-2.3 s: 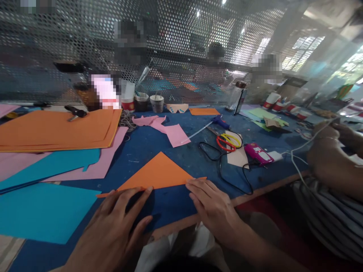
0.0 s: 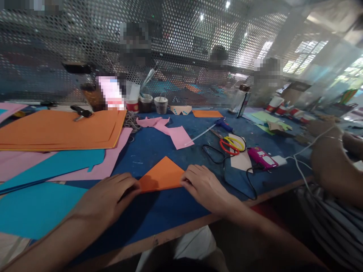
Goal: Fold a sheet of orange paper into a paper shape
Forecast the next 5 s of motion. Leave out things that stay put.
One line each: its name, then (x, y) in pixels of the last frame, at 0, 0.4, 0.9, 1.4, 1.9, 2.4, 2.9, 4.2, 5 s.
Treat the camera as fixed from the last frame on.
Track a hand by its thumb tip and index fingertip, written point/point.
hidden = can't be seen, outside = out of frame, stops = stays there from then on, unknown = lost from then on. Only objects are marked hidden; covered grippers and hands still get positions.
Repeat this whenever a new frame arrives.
left hand: (141, 188)/(137, 193) (141, 186)/(137, 193) (129, 200)/(143, 194) (123, 205)/(144, 195) (154, 212)/(156, 191) (161, 219)/(156, 194) (156, 218)/(152, 195) (125, 217)/(135, 199) (145, 192)/(144, 195)
right hand: (183, 181)/(184, 185) (183, 181)/(183, 183) (187, 183)/(184, 186) (189, 191)/(184, 192) (175, 202)/(172, 190) (165, 211)/(164, 192) (193, 195)/(189, 187) (196, 186)/(193, 183) (184, 187)/(185, 189)

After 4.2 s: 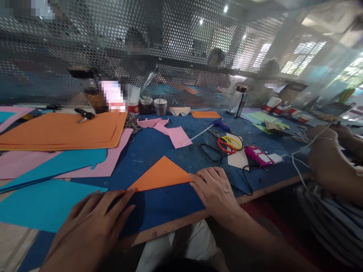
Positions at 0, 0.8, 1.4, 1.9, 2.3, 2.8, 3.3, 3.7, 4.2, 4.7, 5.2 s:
left hand: (125, 212)/(135, 195) (144, 187)/(143, 192) (144, 187)/(142, 193) (145, 183)/(142, 191) (143, 181)/(144, 187) (152, 201)/(156, 186) (153, 202)/(157, 187) (150, 205)/(154, 190) (136, 215)/(140, 191) (131, 216)/(137, 191) (139, 209)/(141, 187)
right hand: (193, 183)/(190, 180) (182, 183)/(183, 186) (181, 182)/(182, 184) (182, 178)/(183, 181) (183, 176)/(183, 178) (179, 186)/(173, 184) (167, 196)/(164, 188) (195, 183)/(189, 181) (199, 182)/(193, 178) (199, 183)/(193, 178) (190, 183)/(190, 185)

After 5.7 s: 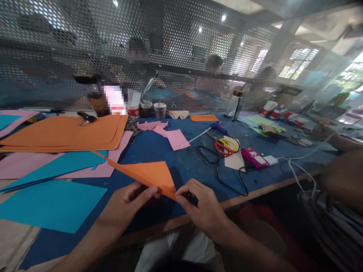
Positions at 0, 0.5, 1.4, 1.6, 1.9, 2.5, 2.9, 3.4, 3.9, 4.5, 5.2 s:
folded orange paper: (152, 176) (161, 174) (163, 194) (161, 196) (161, 197) (158, 199) (159, 200) (161, 195) (164, 190) stops
left hand: (158, 187)/(159, 187) (163, 182)/(164, 178) (153, 185)/(163, 183) (154, 186)/(162, 185) (151, 185)/(156, 186) (160, 180)/(158, 187) (157, 184)/(161, 188) (156, 179)/(161, 184) (154, 178)/(159, 179) (150, 189)/(161, 189) (155, 196)/(160, 196)
right hand: (178, 196)/(176, 198) (179, 177)/(184, 159) (175, 175)/(164, 168) (170, 178)/(166, 176) (171, 178)/(170, 182) (165, 182)/(167, 180) (167, 180)/(168, 182) (169, 176)/(168, 179) (168, 174)/(169, 175) (167, 202)/(168, 191) (168, 209)/(168, 191)

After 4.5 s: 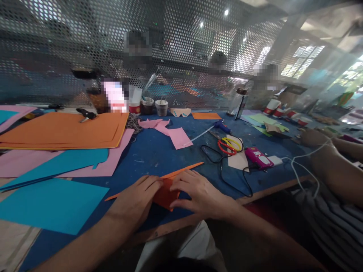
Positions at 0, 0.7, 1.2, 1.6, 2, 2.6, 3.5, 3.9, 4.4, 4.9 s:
left hand: (152, 189)/(163, 189) (158, 196)/(162, 196) (159, 194)/(161, 194) (159, 192)/(158, 197) (160, 192)/(158, 197) (159, 193)/(160, 185) (156, 182)/(165, 181) (151, 188)/(164, 186) (147, 206)/(167, 191) (150, 216)/(168, 192)
right hand: (170, 203)/(171, 192) (172, 210)/(171, 192) (170, 202)/(172, 188) (170, 185)/(173, 189) (170, 185)/(177, 190) (170, 187)/(177, 189) stops

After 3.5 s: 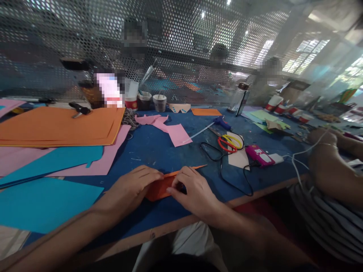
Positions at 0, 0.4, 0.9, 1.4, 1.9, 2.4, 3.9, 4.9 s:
left hand: (154, 181)/(163, 180) (148, 187)/(163, 185) (144, 206)/(165, 191) (148, 216)/(166, 192) (147, 214)/(167, 193) (143, 209)/(166, 193) (141, 205)/(166, 192) (140, 207)/(166, 192)

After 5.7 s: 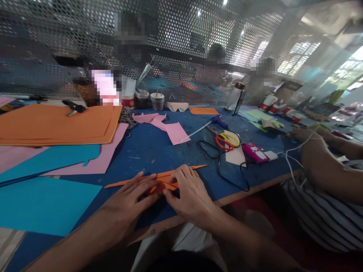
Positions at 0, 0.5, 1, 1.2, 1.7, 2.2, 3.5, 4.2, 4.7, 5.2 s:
left hand: (143, 207)/(164, 190) (144, 209)/(163, 194) (137, 204)/(161, 197) (135, 203)/(159, 197) (135, 200)/(156, 193) (147, 191)/(155, 188) (153, 196)/(151, 199) (153, 194)/(149, 199) (153, 194)/(149, 199) (153, 192)/(150, 192)
right hand: (168, 188)/(172, 184) (179, 189)/(174, 186) (186, 188)/(176, 186) (188, 188)/(177, 185) (184, 199)/(171, 195) (170, 197)/(171, 186) (172, 189)/(175, 193) (172, 188)/(177, 193) (174, 188)/(177, 193) (173, 187)/(175, 190)

